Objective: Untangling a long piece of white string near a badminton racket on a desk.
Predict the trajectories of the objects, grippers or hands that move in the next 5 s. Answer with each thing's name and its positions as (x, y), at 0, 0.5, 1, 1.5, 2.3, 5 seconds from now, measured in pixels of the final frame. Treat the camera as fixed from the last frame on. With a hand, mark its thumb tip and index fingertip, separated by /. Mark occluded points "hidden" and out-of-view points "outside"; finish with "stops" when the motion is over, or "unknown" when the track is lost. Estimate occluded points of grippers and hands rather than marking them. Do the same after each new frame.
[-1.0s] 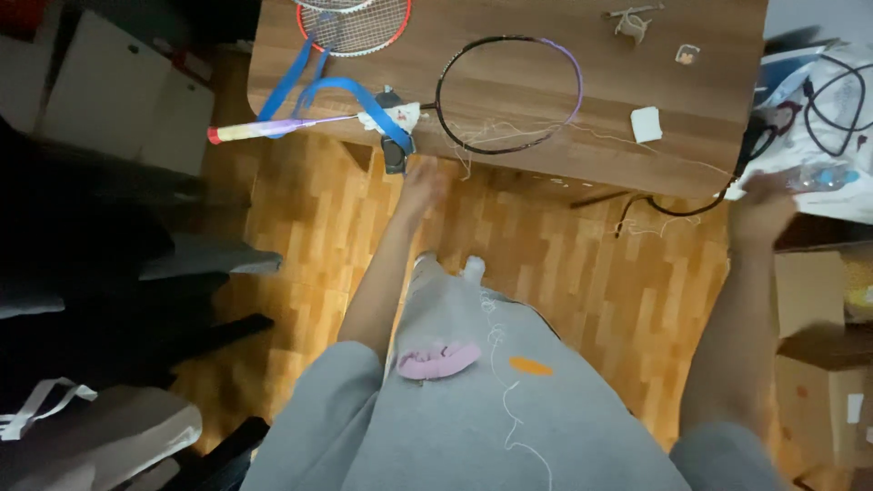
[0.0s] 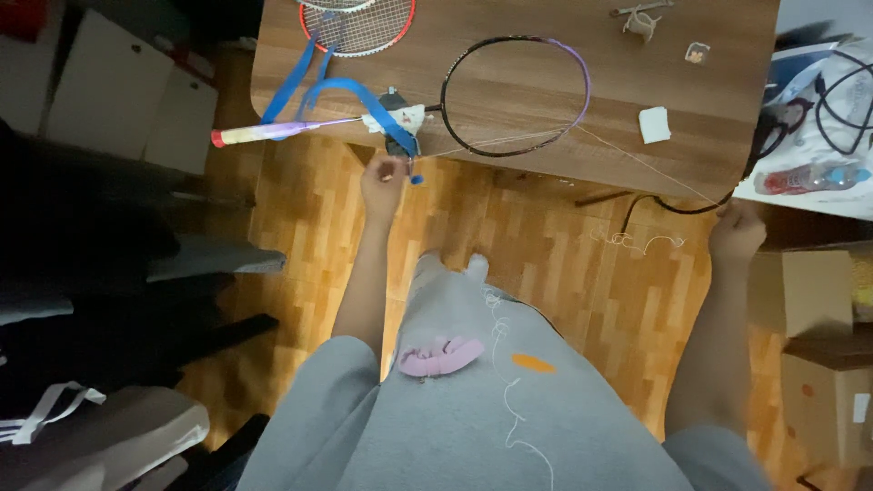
long white string: (580, 127) (570, 129) (568, 128) (509, 135) (522, 138) (536, 298)
left hand: (404, 167)/(401, 167) (349, 176)/(357, 183) (344, 186)/(345, 188) (381, 191)/(391, 195) (392, 187)/(398, 190) (520, 159)/(520, 164)
right hand: (734, 206)/(726, 207) (725, 208)/(717, 209) (739, 195)/(726, 210) (646, 156)/(654, 146) (609, 142)/(605, 140) (741, 318)/(729, 328)

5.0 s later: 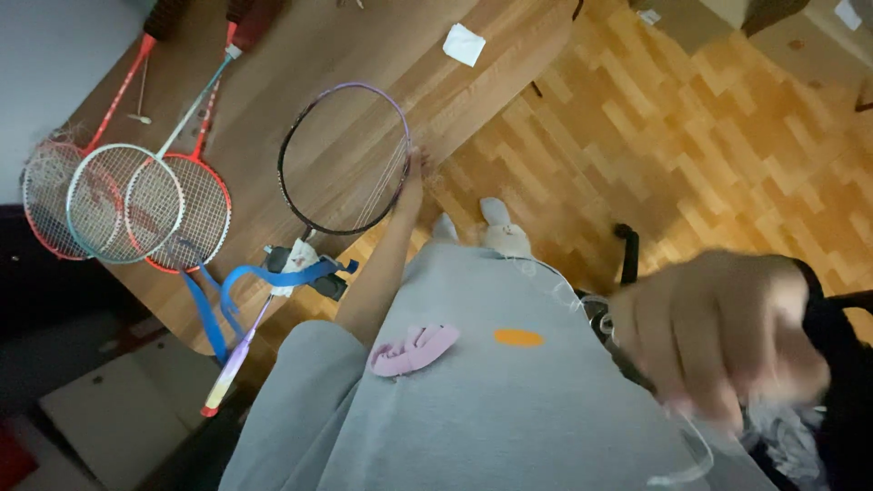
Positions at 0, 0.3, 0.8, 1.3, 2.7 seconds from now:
long white string: (559, 286) (590, 237) (687, 209) (661, 120) (493, 140)
left hand: (421, 153)/(426, 152) (451, 178)/(454, 174) (639, 237)/(670, 206) (607, 119)/(619, 117) (513, 164)/(520, 158)
right hand: (779, 332)/(778, 357) (735, 211)/(725, 214) outside outside outside

